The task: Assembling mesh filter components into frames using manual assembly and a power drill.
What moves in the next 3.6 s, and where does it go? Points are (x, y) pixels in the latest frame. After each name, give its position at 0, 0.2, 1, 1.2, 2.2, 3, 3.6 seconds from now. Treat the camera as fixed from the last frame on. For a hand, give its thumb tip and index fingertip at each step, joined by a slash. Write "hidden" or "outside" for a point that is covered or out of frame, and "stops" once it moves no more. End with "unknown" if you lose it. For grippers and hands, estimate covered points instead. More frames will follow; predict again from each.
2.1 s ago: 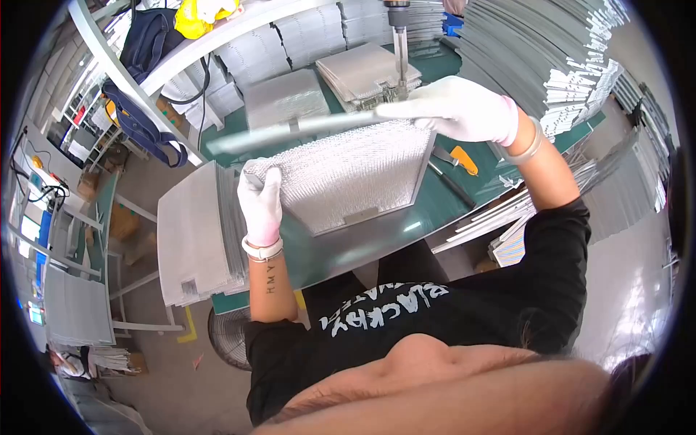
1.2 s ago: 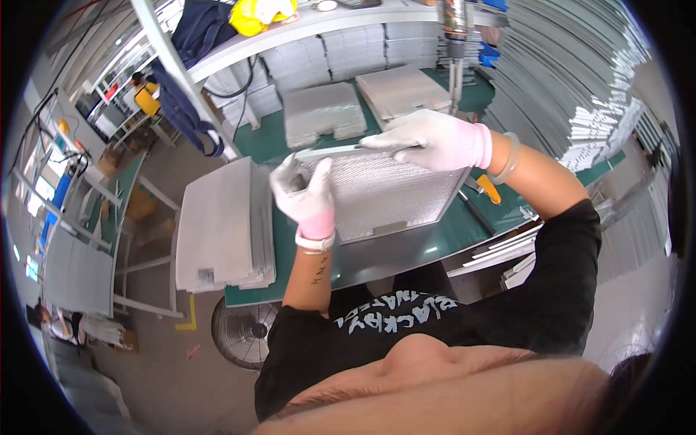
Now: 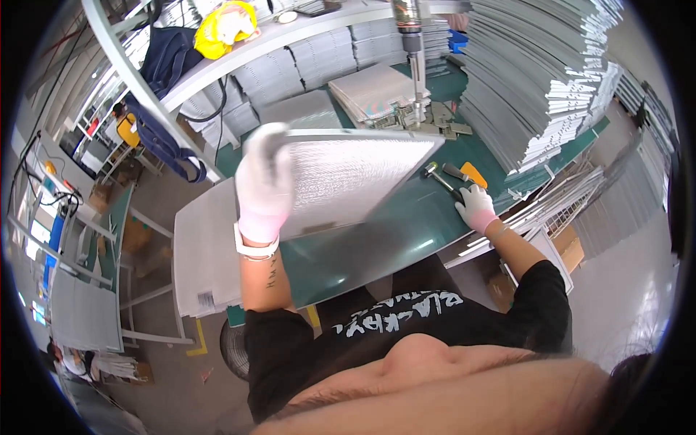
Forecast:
framed metal mesh filter: (343, 179) (332, 206) (323, 193) (321, 194) (322, 186) (330, 192) (326, 180)
small hammer with black handle: (451, 189) (454, 189) (474, 118) (458, 176) (462, 194) stops
orange power drill with gray feeder: (410, 30) (410, 30) (410, 30) (410, 30) (388, 53) (352, 95) (376, 76)
left hand: (272, 144)/(263, 121) (394, 180)/(411, 171) (407, 161)/(383, 120) (407, 164)/(384, 122) (413, 157)/(404, 154) (415, 164)/(408, 158) (409, 166)/(402, 156)
right hand: (460, 203)/(465, 191) (460, 201)/(464, 193) (491, 179)/(473, 144) (482, 198)/(463, 170) outside (364, 40)/(346, 34) (372, 29)/(360, 34)

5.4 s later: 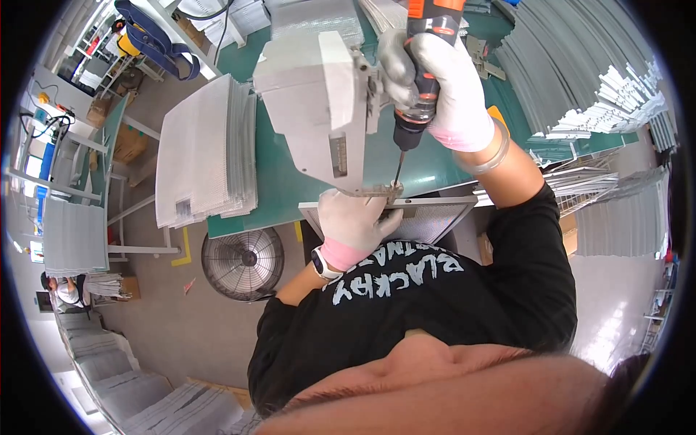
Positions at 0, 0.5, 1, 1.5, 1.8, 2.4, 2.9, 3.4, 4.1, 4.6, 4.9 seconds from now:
framed metal mesh filter: (413, 220) (422, 225) (418, 222) (411, 198) (490, 215) (528, 250) (532, 248) (536, 240) stops
orange power drill with gray feeder: (397, 82) (419, 108) (397, 87) (364, 10) outside outside stops
fine notched mesh sheet: (194, 150) (194, 150) (194, 150) (194, 150) (194, 150) (198, 147) (154, 117) (378, 132) (357, 123) stops
coarse notched mesh sheet: (318, 25) (318, 25) (318, 25) (318, 25) (318, 25) (318, 25) (318, 25) (318, 25) (333, 16) (324, 46) (350, 112)
left hand: (392, 211)/(385, 196) (405, 216)/(406, 195) (403, 211)/(400, 188) (425, 160)/(409, 146) (468, 194)/(475, 163) (208, 179)/(185, 180) (116, 184)/(119, 173) (396, 173)/(372, 165) (282, 17)/(271, 12) (270, 108)/(263, 97) (295, 168)/(298, 160)
right hand: (422, 32)/(411, 58) (457, 103)/(397, 45) (456, 52)/(404, 63) (509, 25)/outside (544, 247)/(559, 224) (543, 290)/(543, 289) (539, 271)/(548, 268) (405, 155)/(397, 134) (399, 146)/(386, 127) (428, 90)/(408, 80) (414, 129)/(430, 81)

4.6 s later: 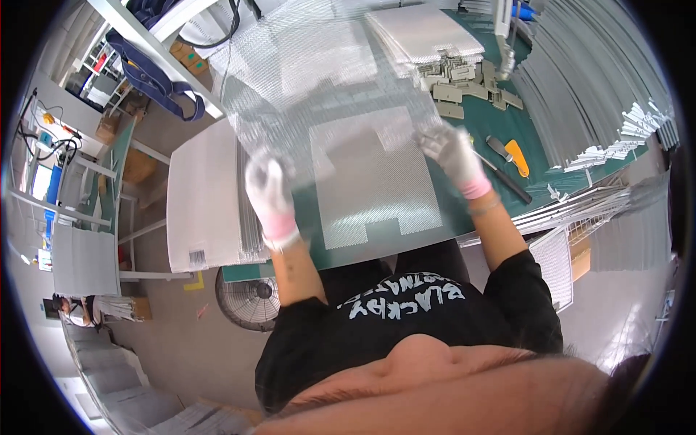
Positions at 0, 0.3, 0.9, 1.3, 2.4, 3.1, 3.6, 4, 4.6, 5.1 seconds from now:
coarse notched mesh sheet: (332, 92) (364, 164) (385, 173) (406, 156) (370, 173) (365, 174) (365, 173) stops
coarse notched mesh sheet: hidden (341, 95) (336, 89) (321, 48) (321, 66) stops
shiny notched mesh sheet: (424, 33) (424, 33) (424, 33) (424, 33) (424, 33) (424, 33) (424, 33) (424, 33) (415, 31) (407, 2)
left hand: (278, 161)/(270, 149) (309, 222)/(312, 213) (292, 81)/(283, 74) (290, 31)/(283, 29) (333, 240)/(308, 212) (335, 240)/(323, 220) (334, 239)/(322, 218) (329, 248)/(334, 225) (338, 236)/(337, 222) (341, 230)/(338, 217)
right hand: (445, 135)/(422, 121) (430, 178)/(446, 124) (459, 180)/(468, 130) (479, 157)/(487, 120) (429, 182)/(441, 143) (415, 187)/(417, 162) (416, 188)/(420, 164) (406, 86)/(413, 80) (415, 43)/(435, 36) (453, 34)/(480, 15)

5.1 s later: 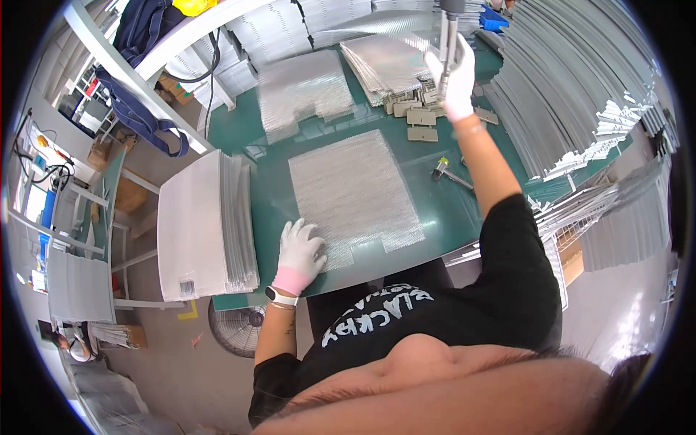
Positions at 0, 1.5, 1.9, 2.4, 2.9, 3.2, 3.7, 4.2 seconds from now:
shiny notched mesh sheet: (381, 30) (349, 196) (359, 222) stops
gray-green latch plate: hidden hidden (418, 129) (384, 278) (370, 300) (393, 299) (384, 285) (379, 292)
left hand: (325, 256)/(321, 244) (332, 237)/(304, 210) (343, 265)/(329, 231) (310, 293)/(317, 299) (333, 289)/(326, 299) (348, 296)/(357, 290) (368, 290)/(371, 283) (370, 287)/(377, 293)
right hand: (425, 60)/(452, 37) (406, 218)/(409, 195) (423, 140)/(430, 122) (401, 276)/(392, 251) (376, 303)/(379, 285) (391, 302)/(385, 291) (389, 282)/(380, 282) (400, 274)/(397, 277)

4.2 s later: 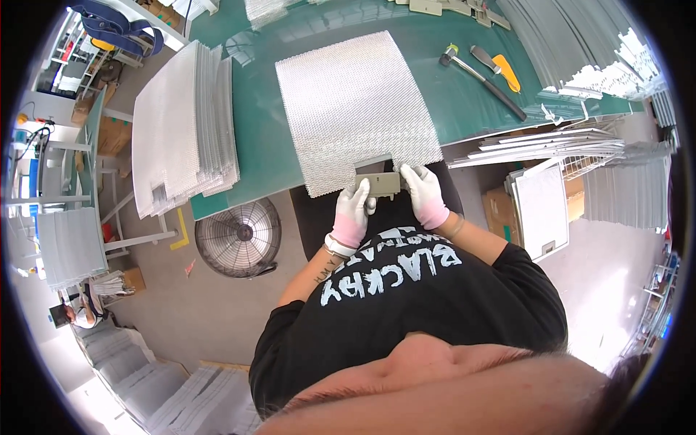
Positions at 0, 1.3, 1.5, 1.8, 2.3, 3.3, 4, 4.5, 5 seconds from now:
shiny notched mesh sheet: (355, 107) (383, 120) (384, 120) (381, 122) (375, 88) (367, 71) (367, 71) (337, 61) (321, 66)
gray-green latch plate: (378, 184) (427, 186) (428, 182) (425, 182) (395, 140) (376, 116) (376, 116) (334, 109) (330, 105)
bendable aluminum frame strip: hidden hidden hidden hidden hidden (428, 176) (453, 161) (423, 135) (421, 135)
left hand: (367, 180)/(375, 189) (420, 169)/(424, 138) (420, 169)/(423, 137) unknown
right hand: (402, 167)/(398, 172) (436, 166)/(431, 163) (439, 165)/(432, 163) (427, 163)/(421, 164) (413, 177)/(408, 169) (527, 160)/(521, 156) (436, 71)/(430, 73) (427, 145)/(422, 120) (418, 127)/(411, 102)

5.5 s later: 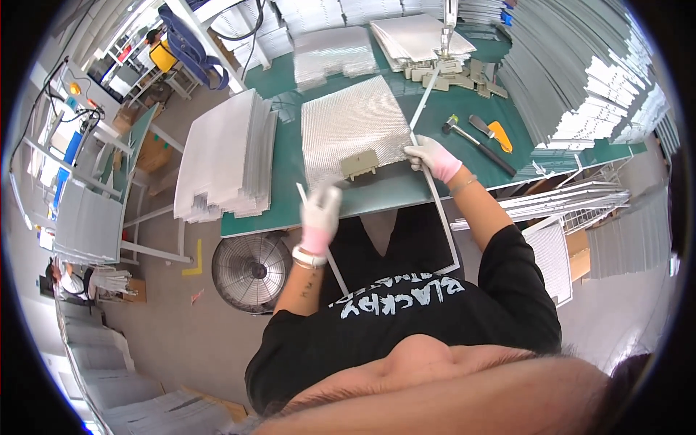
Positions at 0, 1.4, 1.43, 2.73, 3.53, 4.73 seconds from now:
shiny notched mesh sheet: (353, 128) outside outside (346, 121) (383, 225) (353, 113)
gray-green latch plate: (359, 163) (346, 89) (346, 89) (359, 158) (365, 171) (361, 154)
bendable aluminum frame strip: (433, 194) (436, 125) (436, 124) (427, 117) (445, 175) (430, 106)
left hand: (336, 194)/(337, 183) (282, 106)/(274, 99) (283, 107)/(275, 101) (261, 135)/(262, 121) (324, 211)/(336, 198) (277, 128)/(266, 119)
right hand: (401, 149)/(400, 147) (421, 71)/(423, 60) (420, 74)/(421, 60) (429, 68)/(421, 63) (499, 216)/(474, 205) (435, 68)/(422, 33)

